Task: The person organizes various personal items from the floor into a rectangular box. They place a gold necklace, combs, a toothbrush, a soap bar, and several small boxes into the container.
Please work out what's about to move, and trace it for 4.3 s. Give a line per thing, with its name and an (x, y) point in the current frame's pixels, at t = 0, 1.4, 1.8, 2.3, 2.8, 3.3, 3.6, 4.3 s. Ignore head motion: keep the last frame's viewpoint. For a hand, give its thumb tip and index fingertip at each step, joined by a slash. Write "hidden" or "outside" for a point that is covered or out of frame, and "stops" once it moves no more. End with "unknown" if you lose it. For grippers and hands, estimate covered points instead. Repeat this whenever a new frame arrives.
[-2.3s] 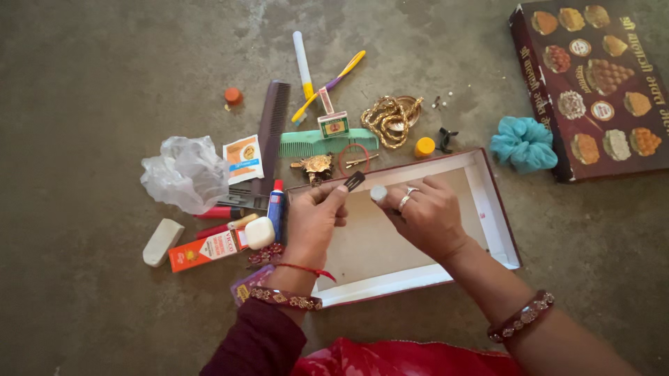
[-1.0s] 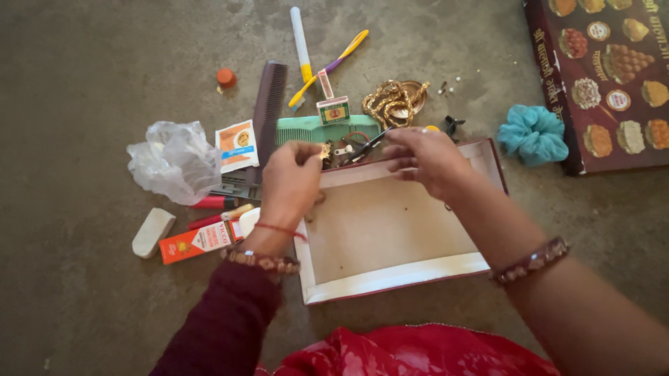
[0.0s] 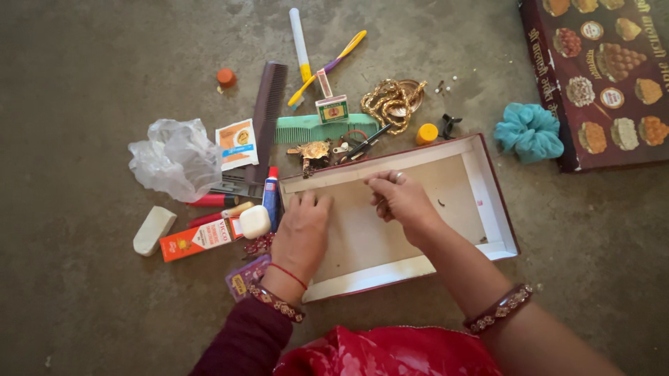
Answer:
open red cardboard box: (395, 217) (395, 217) (395, 217) (405, 223) (437, 245) (395, 252) (421, 261) (619, 222)
left hand: (318, 219)/(326, 203) (287, 156)/(278, 144) (340, 197)/(331, 185) (382, 291)/(389, 283) (357, 199)/(351, 209) (331, 184)/(318, 201) (351, 181)/(340, 189) (621, 251)/(565, 212)
right hand: (373, 181)/(369, 184) (358, 185)/(360, 181) (360, 139)/(358, 129) (458, 140)/(452, 128) (547, 76)/(524, 65) (488, 95)/(477, 85) (477, 91)/(464, 82) (666, 28)/(637, 26)

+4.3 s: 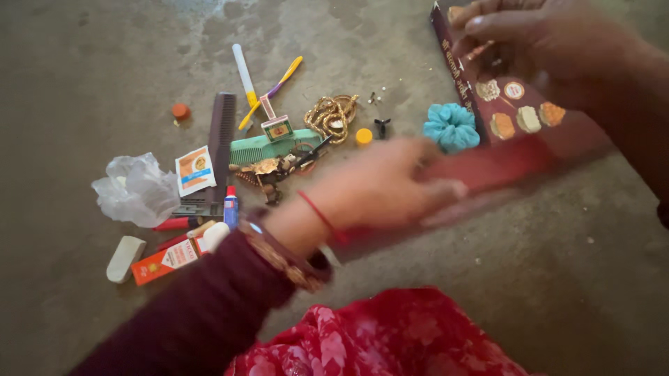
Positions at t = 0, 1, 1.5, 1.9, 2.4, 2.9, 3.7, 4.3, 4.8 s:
open red cardboard box: (481, 178) (378, 212) (377, 209) (377, 197) stops
gold necklace with round pendant: (331, 116) (331, 116) (331, 116) (331, 116) (342, 107) (339, 92) (304, 39) outside outside
left hand: (458, 193)/(435, 174) (366, 281)/(363, 271) (334, 170)/(332, 159) (314, 155)/(314, 147) (314, 141)/(310, 134) (305, 126)/(301, 119) (323, 91)/(313, 72) (335, 105)/(326, 104) (285, 122)/(273, 107)
right hand: (469, 28)/(457, 29) (406, 128)/(399, 129) (374, 151)/(373, 143) (364, 129)/(364, 106) (351, 109)/(375, 93) (355, 81)/(359, 84) (325, 14)/(328, 10) outside outside

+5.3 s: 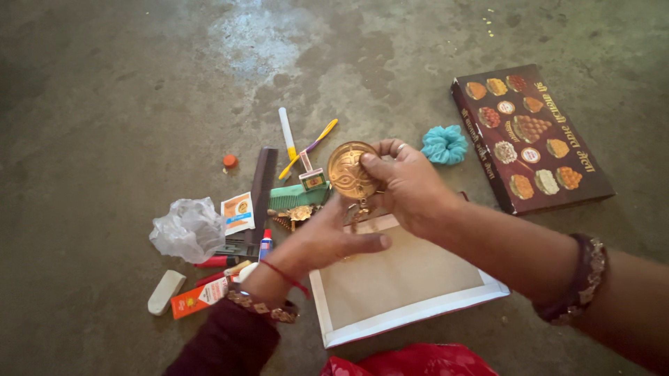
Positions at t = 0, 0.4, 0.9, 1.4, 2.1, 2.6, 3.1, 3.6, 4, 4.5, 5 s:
gold necklace with round pendant: (353, 175) (373, 169) (357, 227) (359, 236) (366, 259) (365, 294) (375, 250) (349, 221) (384, 183) (383, 256) (373, 198)
left hand: (385, 243)/(372, 189) (380, 257)/(373, 256) (358, 224)/(345, 207) (336, 202)/(340, 212) (368, 308)/(357, 294) (350, 264)/(350, 251) (304, 269)/(301, 258) (386, 272)/(379, 202) (381, 277)/(370, 274) (356, 236)/(340, 218) (375, 262)/(367, 269)
right hand: (367, 154)/(369, 153) (388, 149)/(393, 139) (370, 221)/(352, 212) (369, 217)/(362, 211) (371, 243)/(368, 237) (364, 282)/(361, 280) (388, 231)/(380, 227) (364, 194)/(355, 186) (390, 152)/(388, 146) (383, 241)/(357, 217) (381, 179)/(370, 158)

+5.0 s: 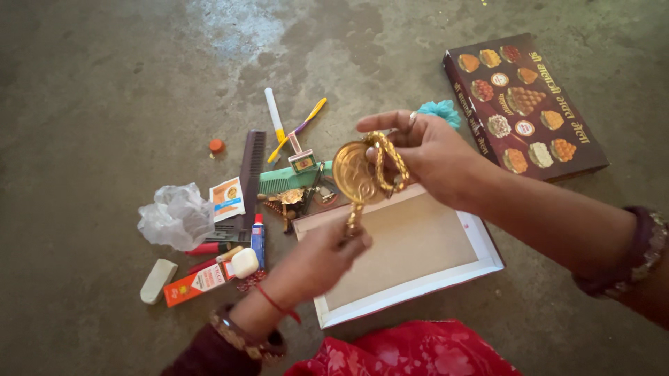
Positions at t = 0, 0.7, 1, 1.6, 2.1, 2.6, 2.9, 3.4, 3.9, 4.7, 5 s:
gold necklace with round pendant: (366, 172) (380, 262) (376, 263) (377, 223) (408, 218) (433, 209) (447, 203) (440, 214) (440, 214) (424, 208) (433, 209)
left hand: (370, 239)/(361, 245) (371, 271)/(354, 248) (361, 223)/(355, 217) (358, 191)/(368, 202) (411, 207)/(404, 201) (443, 203)/(451, 187) (438, 236)/(449, 196) (419, 205)/(422, 197) (373, 172)/(381, 163) (401, 211)/(404, 198) (397, 212)/(404, 194)
right hand: (373, 151)/(362, 130) (362, 239)/(356, 212) (366, 238)/(341, 197) (378, 201)/(367, 190) (422, 200)/(411, 198) (458, 199)/(442, 192) (467, 190)/(449, 184) (429, 183)/(421, 180) (401, 169)/(392, 163) (423, 218)/(419, 207) (427, 197)/(420, 191)

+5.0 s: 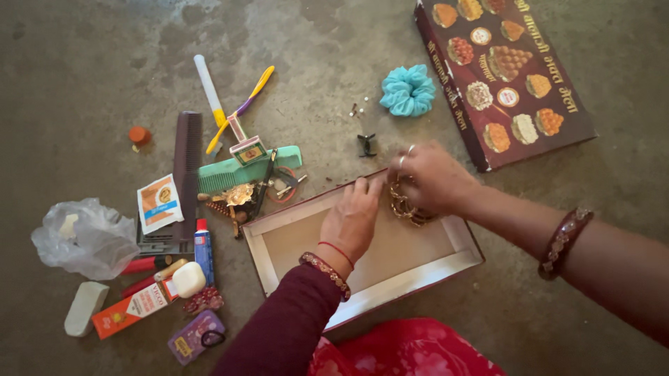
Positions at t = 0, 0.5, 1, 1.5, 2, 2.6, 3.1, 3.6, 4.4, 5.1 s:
gold necklace with round pendant: (410, 205) (421, 198) stops
black claw hair clip: (367, 145) (365, 136) (355, 139) hidden hidden (352, 208) stops
black pen: (266, 181) (266, 181) (266, 181) (266, 181) (266, 181) (273, 166) (286, 185) (332, 210) (317, 218) (317, 218)
left hand: (369, 206)/(376, 185) (367, 199)/(376, 169) (334, 194)/(327, 169) (314, 239)/(307, 214) (287, 210)/(282, 202) (270, 191)/(257, 185) (282, 201)/(268, 197) (308, 225)/(311, 219) (249, 163)/(234, 144) (247, 151)/(242, 139)
right hand: (403, 188)/(395, 181) (361, 147)/(373, 126) (355, 147)/(356, 127) (356, 226)/(340, 217) (362, 218)/(346, 209) (370, 195)/(363, 196) (367, 196)/(359, 197) (370, 201)/(365, 199) (332, 192)/(326, 193) (330, 169)/(321, 166)

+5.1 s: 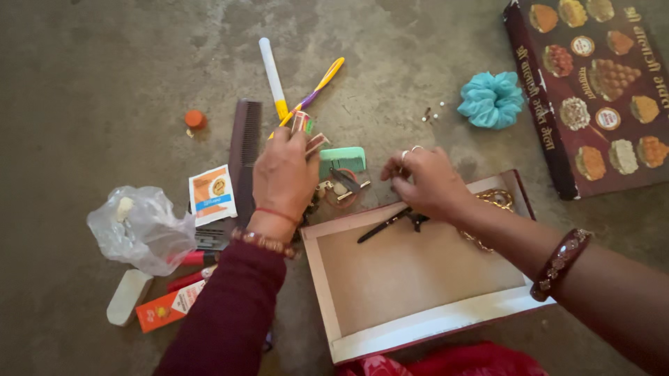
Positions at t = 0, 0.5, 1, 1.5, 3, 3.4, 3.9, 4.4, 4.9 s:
green comb: (337, 161) (337, 161) (337, 161) (326, 176) hidden outside outside (487, 370) (421, 312)
matchbox: (315, 144) (366, 199) (343, 125) (341, 117) stops
matchbox: (302, 123) (357, 184) (374, 137) (389, 135) (389, 135) (389, 135) (389, 135) (389, 135) hidden
left hand: (316, 155)/(312, 142) (376, 203)/(359, 191) (361, 149)/(342, 128) (296, 174)/(302, 161) (363, 166)/(352, 135) (399, 235)/(382, 228) (388, 259)/(382, 255) (384, 251)/(381, 249) (402, 221)/(393, 211)
right hand: (399, 181)/(389, 176) (384, 219)/(376, 183) (400, 186)/(400, 146) (395, 188)/(383, 172) (445, 180)/(435, 158) (415, 191)/(404, 190) (427, 136)/(417, 139) (424, 138)/(418, 131) (391, 171)/(384, 182)

